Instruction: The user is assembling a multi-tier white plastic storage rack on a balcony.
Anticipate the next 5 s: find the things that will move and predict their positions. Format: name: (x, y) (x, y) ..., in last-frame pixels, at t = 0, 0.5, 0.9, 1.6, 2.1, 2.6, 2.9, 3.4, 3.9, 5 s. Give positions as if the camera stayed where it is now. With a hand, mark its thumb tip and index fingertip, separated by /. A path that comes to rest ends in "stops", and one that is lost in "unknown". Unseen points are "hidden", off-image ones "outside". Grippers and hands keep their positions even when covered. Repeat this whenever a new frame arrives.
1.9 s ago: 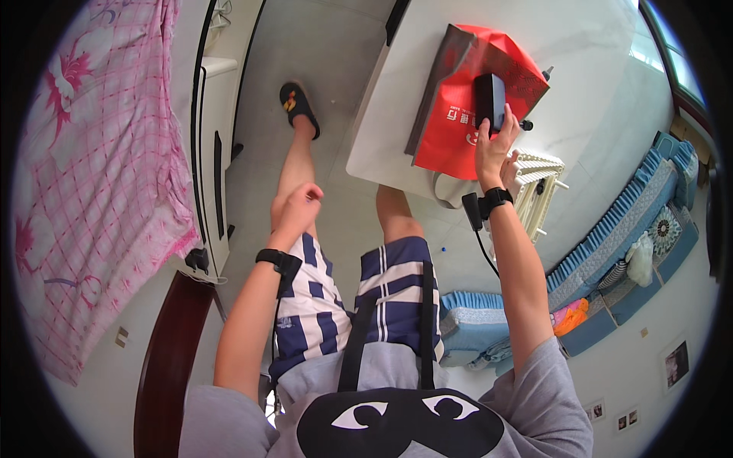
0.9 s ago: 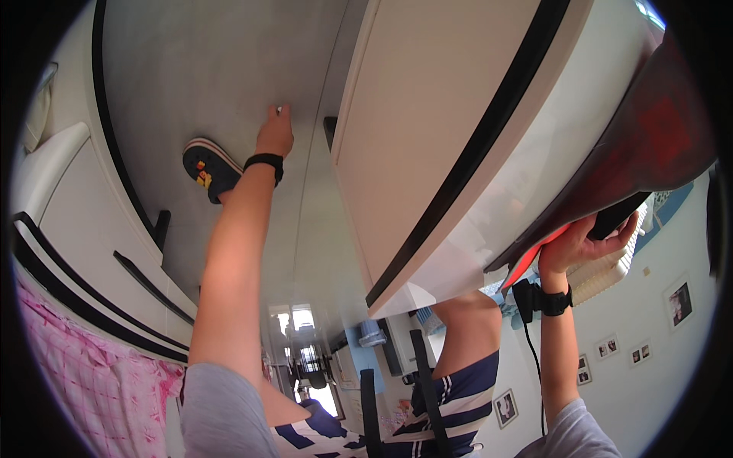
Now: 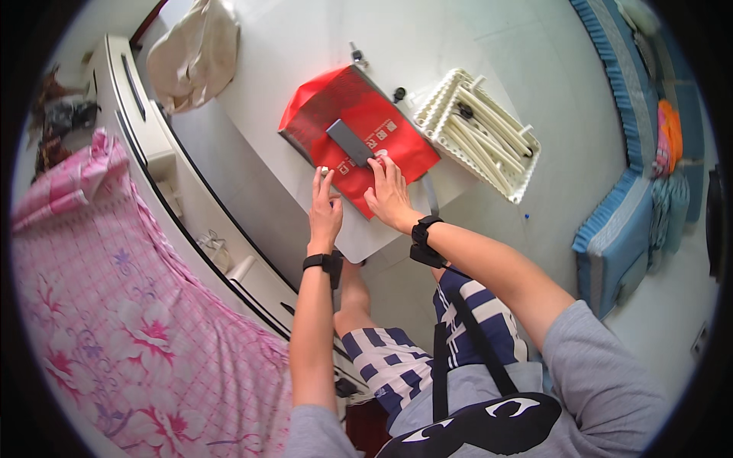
dark gray rectangular power adapter: (349, 142) (311, 131) stops
small blue plastic piece: hidden hidden hidden (555, 235) (553, 228) (656, 256) (671, 339) (646, 386) (596, 406) (335, 185)
small blue plastic cap: (527, 216) (527, 216) (527, 216) (527, 216) (570, 225) (659, 248) (674, 326) (650, 381) (611, 418) hidden
left hand: (334, 200)/(335, 174) (379, 291)/(382, 285) (447, 284)/(445, 286) (551, 241)/(549, 240) (547, 223)/(546, 232) (654, 259)/(650, 251) (673, 336)/(668, 321) (640, 384)/(649, 371) (595, 401)/(593, 390) (344, 180)/(337, 185)
right hand: (373, 188)/(374, 158) (492, 277)/(490, 276) (505, 314)/(500, 313) (529, 224)/(532, 223) (533, 211)/(530, 215) (658, 253)/(655, 241) (672, 328)/(676, 317) (644, 382)/(652, 379) (607, 414)/(610, 419) (568, 225)/(567, 228)

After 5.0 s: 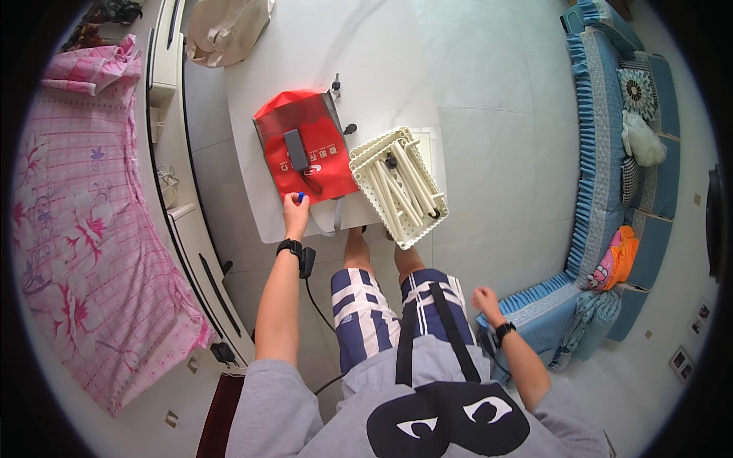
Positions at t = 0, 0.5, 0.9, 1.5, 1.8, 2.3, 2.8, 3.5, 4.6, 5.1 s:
dark gray rectangular power adapter: (295, 150) (295, 150) (304, 147) (300, 143) (302, 130) stops
small blue plastic piece: (300, 197) (290, 172) (298, 159) (312, 149) (319, 143) stops
black caster wheel with stem: (336, 85) (336, 85) (336, 85) (336, 85) (336, 85) (344, 85) (352, 105) (344, 120) (347, 95) (347, 95)
left hand: (309, 195)/(302, 197) (303, 181)/(299, 171) (314, 162)/(298, 158) (318, 145)/(317, 164) (344, 159)/(336, 167) (348, 101)/(346, 83) (349, 113)/(349, 104) (337, 124)/(339, 122) (377, 152)/(378, 135) (391, 173)/(403, 166)
right hand: (474, 292)/(473, 294) (470, 316)/(468, 318) (419, 249)/(418, 250) (392, 239)/(388, 239) (420, 258)/(416, 259) (431, 367)/(425, 368) (414, 353)/(409, 355) (422, 322)/(415, 324) (426, 235)/(428, 230) (411, 219)/(427, 203)

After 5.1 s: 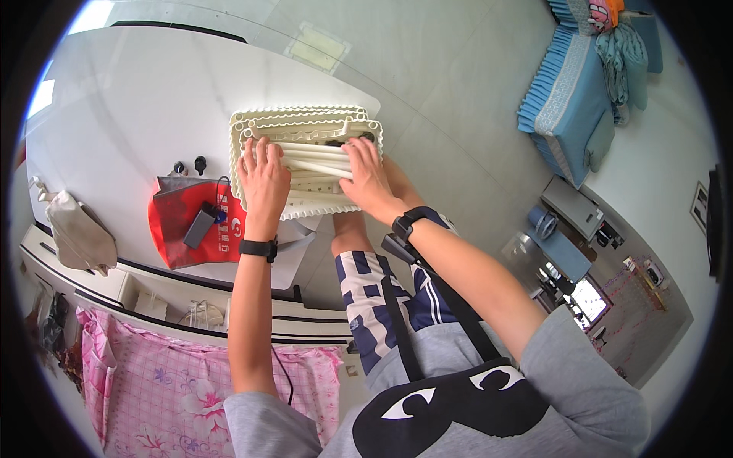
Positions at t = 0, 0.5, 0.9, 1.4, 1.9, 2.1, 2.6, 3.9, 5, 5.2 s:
stack of white plastic trays holding rods and casters: (307, 163) (296, 163) (291, 166) (299, 156) (317, 155) (318, 169) (400, 207) hidden hidden hidden
left hand: (278, 169)/(278, 150) (260, 180)/(223, 170) (233, 170)/(221, 166) (244, 171)/(245, 169) (253, 177)/(262, 176) (272, 181)/(277, 179) (352, 261)/(316, 235) unknown
right hand: (350, 175)/(345, 144) (355, 158)/(375, 129) (350, 132)/(351, 128) (366, 116)/(347, 128) (360, 120)/(346, 129) (371, 121)/(357, 129) (500, 171)/(457, 168) unknown

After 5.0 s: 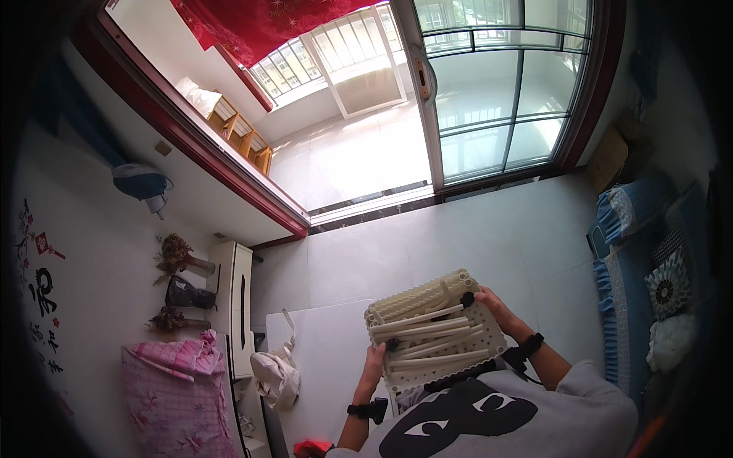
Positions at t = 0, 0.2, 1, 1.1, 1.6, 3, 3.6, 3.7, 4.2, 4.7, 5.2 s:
stack of white plastic trays holding rods and casters: (435, 332) (419, 293) (336, 154) (328, 147) (296, 113) (330, 92) (370, 91) (379, 92) (415, 81) (443, 85) (446, 105)
left hand: (380, 345)/(382, 344) (369, 311)/(373, 311) (307, 172)/(311, 180) (299, 168)/(304, 175) (273, 131)/(275, 137) (317, 86)/(316, 94) (363, 80)/(367, 87) (370, 80)/(375, 87) (410, 72)/(417, 77) (429, 76)/(433, 82) (430, 100)/(431, 105)
right hand: (474, 298)/(468, 292) (451, 246)/(450, 246) (355, 118)/(362, 126) (344, 114)/(349, 123) (305, 90)/(309, 98) (348, 88)/(347, 98) (377, 94)/(382, 105) (382, 96)/(387, 106) (417, 86)/(421, 94) (456, 88)/(463, 97) (463, 101)/(464, 110)

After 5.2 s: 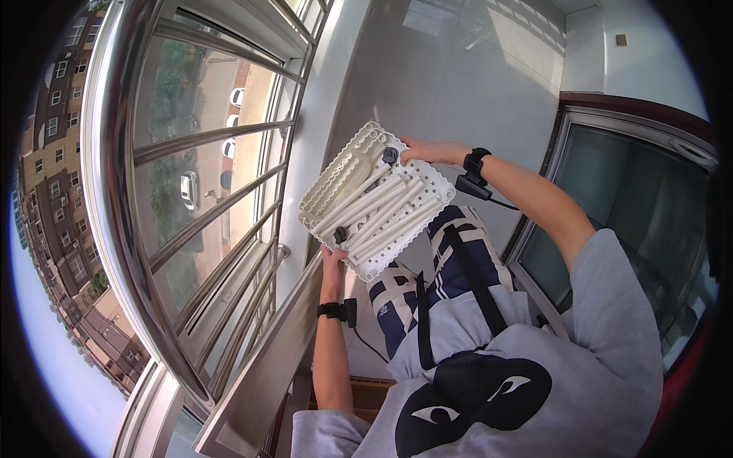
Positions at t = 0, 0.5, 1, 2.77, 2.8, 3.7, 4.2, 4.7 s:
stack of white plastic trays holding rods and casters: (376, 203) (350, 188) (332, 192) (328, 214) (320, 214) (366, 226) (387, 136) (363, 86)
left hand: (341, 245)/(331, 225) (326, 232)/(329, 229) (310, 229)/(318, 225) (298, 252)/(310, 247) (298, 253)/(310, 247) (308, 259)/(322, 249) (300, 144)/(308, 145) (300, 102)/(273, 85)
right hand: (396, 153)/(390, 137) (355, 149)/(355, 133) (320, 153)/(323, 137) (351, 195)/(356, 170) (350, 197)/(355, 173) (422, 222)/(417, 192) (481, 169)/(473, 142) (445, 120)/(439, 105)

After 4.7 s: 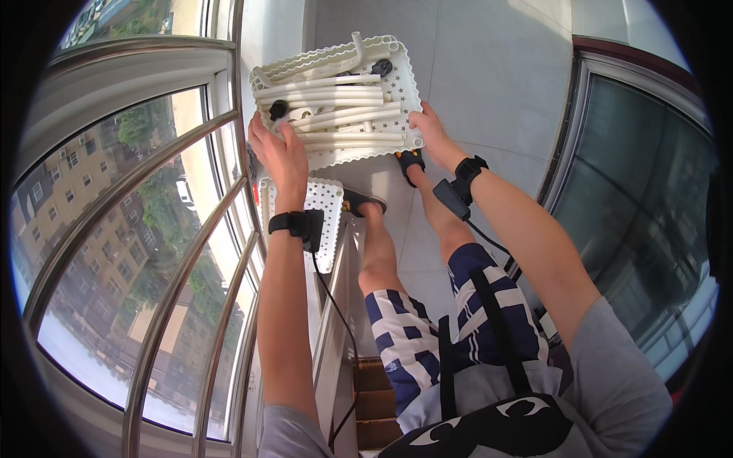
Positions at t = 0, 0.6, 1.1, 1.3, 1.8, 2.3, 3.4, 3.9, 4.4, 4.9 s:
stack of white plastic trays holding rods and casters: (338, 103) (314, 103) (297, 86) (306, 95) stops
white perforated plastic tray: (302, 222) (302, 222) (302, 222) (302, 222) (302, 222) (293, 234) (293, 235) (301, 223) (313, 232) (316, 229)
white plastic rod: hidden hidden (311, 113) (322, 130) (373, 239) (286, 212) (275, 208) (271, 207) (267, 206) hidden
left hand: (287, 124)/(263, 113) (333, 134)/(322, 108) (301, 118)/(297, 103) (319, 141)/(312, 126) (367, 243)/(365, 227) (327, 225)/(301, 209) (321, 226)/(303, 207) (304, 235)/(293, 225) (333, 228)/(324, 220) (321, 236)/(301, 223)
right hand: (410, 120)/(405, 109) (375, 98)/(373, 96) (359, 76)/(363, 82) (381, 70)/(356, 86) (369, 234)/(373, 235) (304, 226)/(297, 211) (301, 233)/(287, 211) (273, 251)/(267, 245) (292, 246)/(287, 241) (282, 262)/(275, 257)

